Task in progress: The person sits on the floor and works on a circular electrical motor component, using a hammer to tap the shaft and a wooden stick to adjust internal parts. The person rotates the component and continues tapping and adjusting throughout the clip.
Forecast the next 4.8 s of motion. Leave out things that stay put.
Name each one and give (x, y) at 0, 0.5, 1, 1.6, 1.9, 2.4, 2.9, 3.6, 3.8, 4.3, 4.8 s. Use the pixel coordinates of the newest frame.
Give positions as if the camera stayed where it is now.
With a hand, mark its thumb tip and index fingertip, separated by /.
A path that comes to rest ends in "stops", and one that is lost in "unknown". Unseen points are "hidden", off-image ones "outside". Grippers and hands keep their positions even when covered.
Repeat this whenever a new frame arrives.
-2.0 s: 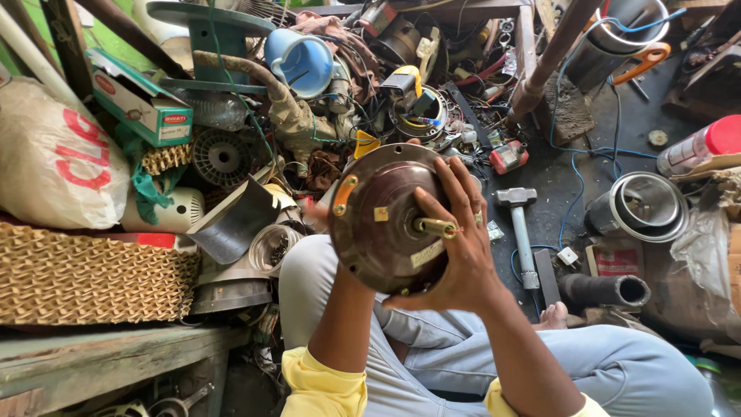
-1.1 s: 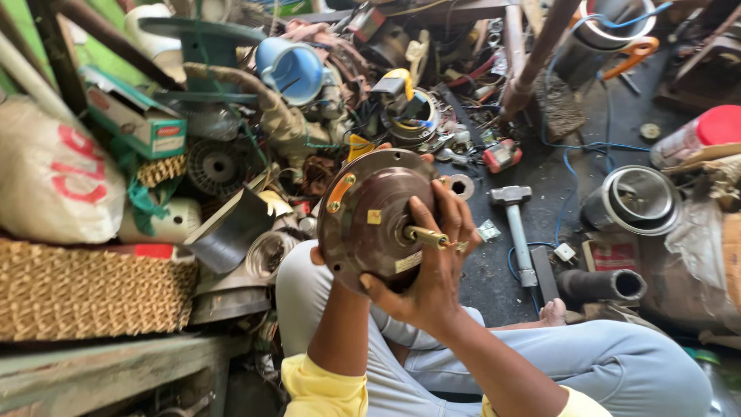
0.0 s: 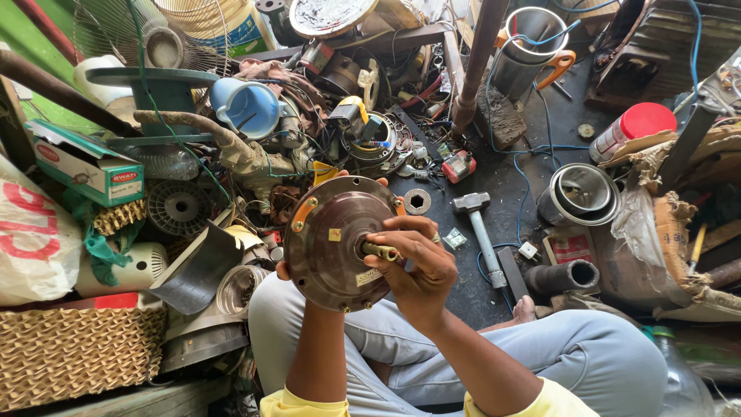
round maroon fan motor with shaft: (345, 243) (346, 238) (342, 241) (335, 246) (341, 251) (392, 265) (410, 262) (436, 259) (432, 260) (434, 265) (442, 262)
left hand: (284, 241)/(361, 179) (282, 239)/(355, 183) (283, 231)/(358, 179) (284, 223)/(358, 179) (289, 221)/(364, 182) (343, 213)/(411, 214) (345, 230)/(392, 223) (364, 234)/(401, 226) (371, 239)/(406, 228) (399, 245)/(419, 239) (419, 263)/(420, 262)
right hand: (364, 258)/(375, 240) (363, 249)/(367, 221) (362, 259)/(364, 238) (359, 272)/(356, 253) (348, 292)/(365, 262) (430, 315)/(451, 322) (411, 254)/(454, 282) (433, 212)/(455, 248) (427, 214)/(445, 247) (433, 217)/(443, 246) (435, 222)/(448, 250)

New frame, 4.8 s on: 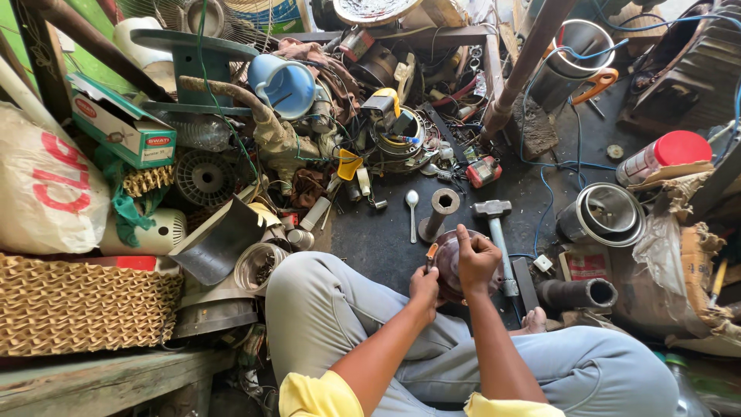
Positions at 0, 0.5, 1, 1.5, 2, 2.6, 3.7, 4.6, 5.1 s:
left hand: (435, 265)/(436, 264) (435, 270)/(431, 261) (443, 271)/(426, 254) (478, 274)/(481, 258) (486, 274)/(466, 273) (485, 275)/(470, 270) (485, 273)/(486, 261) (481, 283)/(437, 240) (483, 282)/(434, 241)
right hand: (462, 226)/(471, 255) (456, 231)/(466, 258) (455, 233)/(464, 259) (503, 232)/(504, 240) (491, 247)/(495, 252) (490, 247)/(494, 253) (493, 247)/(499, 251) (542, 241)/(555, 235) (552, 245)/(554, 239)

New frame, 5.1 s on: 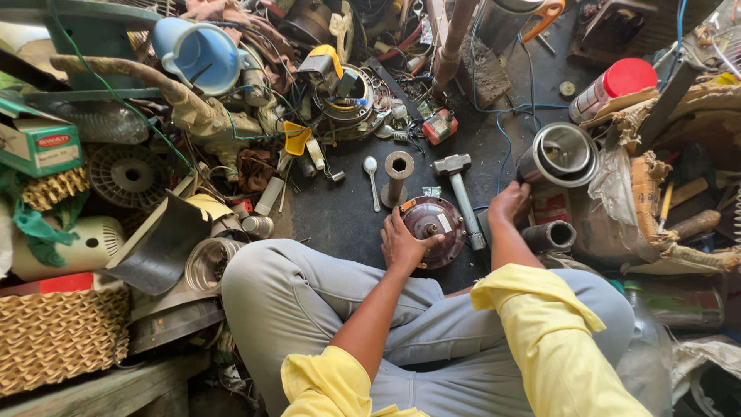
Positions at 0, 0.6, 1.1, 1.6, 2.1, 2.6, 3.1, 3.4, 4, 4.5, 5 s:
round maroon fan motor with shaft: (430, 232) (430, 232) (430, 234) (430, 234) (439, 230) (475, 208) (466, 210) (487, 214) (474, 208) (494, 218) (493, 212)
left hand: (445, 240)/(393, 206) (444, 241)/(394, 208) (442, 244)/(394, 208) (403, 218)/(397, 220) (423, 209)/(413, 207) (512, 241)/(519, 165) (501, 243)/(474, 160) (534, 258)/(510, 175) (525, 216)/(476, 168) (532, 275)/(519, 183) (523, 284)/(519, 194)
right hand: (509, 192)/(510, 186) (468, 184)/(469, 178) (441, 201)/(443, 195) (458, 216)/(456, 211) (454, 192)/(453, 206) (483, 182)/(449, 174) (476, 190)/(441, 183) (468, 192)/(431, 188) (481, 194)/(446, 177) (501, 212)/(460, 179) (523, 232)/(478, 175)

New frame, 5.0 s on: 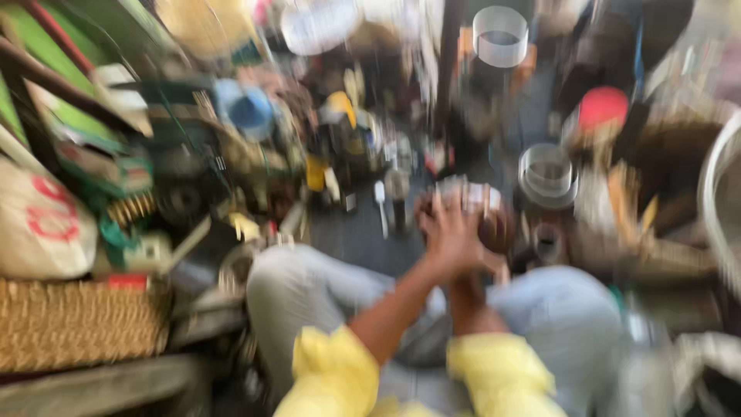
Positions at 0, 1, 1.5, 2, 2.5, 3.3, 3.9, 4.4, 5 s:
round maroon fan motor with shaft: (468, 220) (402, 227) (359, 225) (368, 226) (372, 225) (420, 247) (414, 260) stops
left hand: (496, 282)/(485, 201) (351, 225)/(383, 202) (316, 221)/(355, 194) (319, 226)/(353, 203) (319, 227)/(351, 206) (377, 224)/(420, 222) (393, 236)/(394, 240) stops
right hand: (498, 238)/(456, 192) (454, 183)/(442, 205) (464, 183)/(446, 164) (444, 232)/(437, 228) (444, 232)/(440, 226) (439, 212)/(438, 232) (430, 229)/(442, 244) (414, 149)/(417, 147) (401, 127)/(398, 130)

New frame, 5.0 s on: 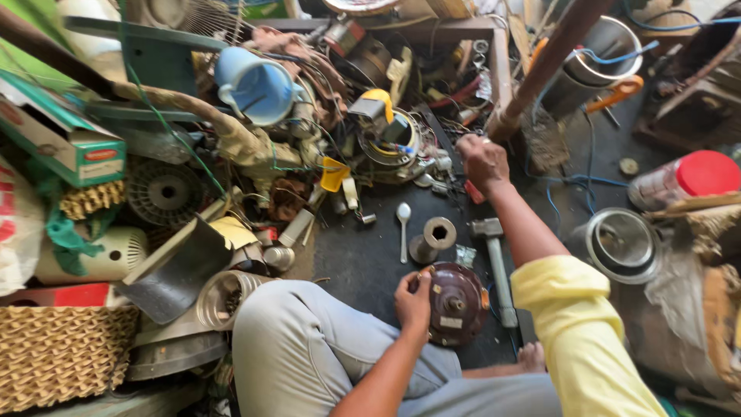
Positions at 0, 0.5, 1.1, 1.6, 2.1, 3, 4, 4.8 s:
round maroon fan motor with shaft: (448, 303) (457, 302) (458, 304) (458, 303) (460, 303) (460, 303) (461, 305) (464, 313)
thin wooden stick: hidden (516, 300) hidden hidden (469, 355) stops
left hand: (426, 273)/(421, 274) (429, 274)/(426, 270) (438, 275)/(428, 277) (434, 274)/(427, 277) (436, 274)/(428, 277) (430, 276)/(429, 272) (437, 274)/(431, 277) (443, 277)/(435, 273)
right hand: (468, 149)/(464, 150) (491, 262)/(481, 257) (489, 272)/(487, 274) (469, 266)/(467, 263) (508, 299)/(509, 294) (493, 286)/(490, 292) (495, 300)/(493, 291) (467, 269)/(466, 258)

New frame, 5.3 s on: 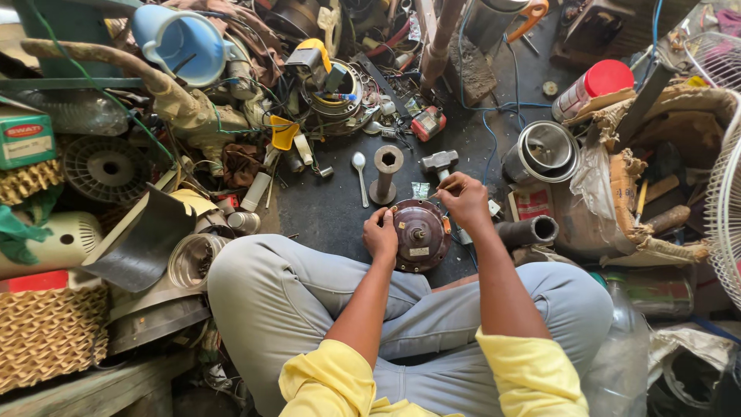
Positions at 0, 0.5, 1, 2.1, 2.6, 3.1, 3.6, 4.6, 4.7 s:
round maroon fan motor with shaft: (416, 235) (416, 241) (439, 210) (440, 243) (438, 239) (435, 240) (436, 241) (425, 227) (425, 226)
thin wooden stick: (446, 188) (452, 212) hidden (558, 199) (557, 197) (563, 204) (570, 208) (567, 271) (545, 259)
left hand: (388, 211)/(385, 209) (387, 216)/(386, 212) (400, 203)/(390, 190) (375, 253)/(363, 224) (365, 245)/(361, 218) (371, 246)/(358, 217) (377, 247)/(358, 220) (387, 229)/(370, 196) (390, 230)/(372, 197)
right hand: (440, 190)/(442, 187) (440, 216)/(440, 211) (470, 171)/(467, 161) (523, 207)/(476, 170) (511, 201)/(479, 172) (506, 202)/(476, 172) (511, 217)/(478, 176) (613, 274)/(525, 220) (566, 264)/(499, 224)

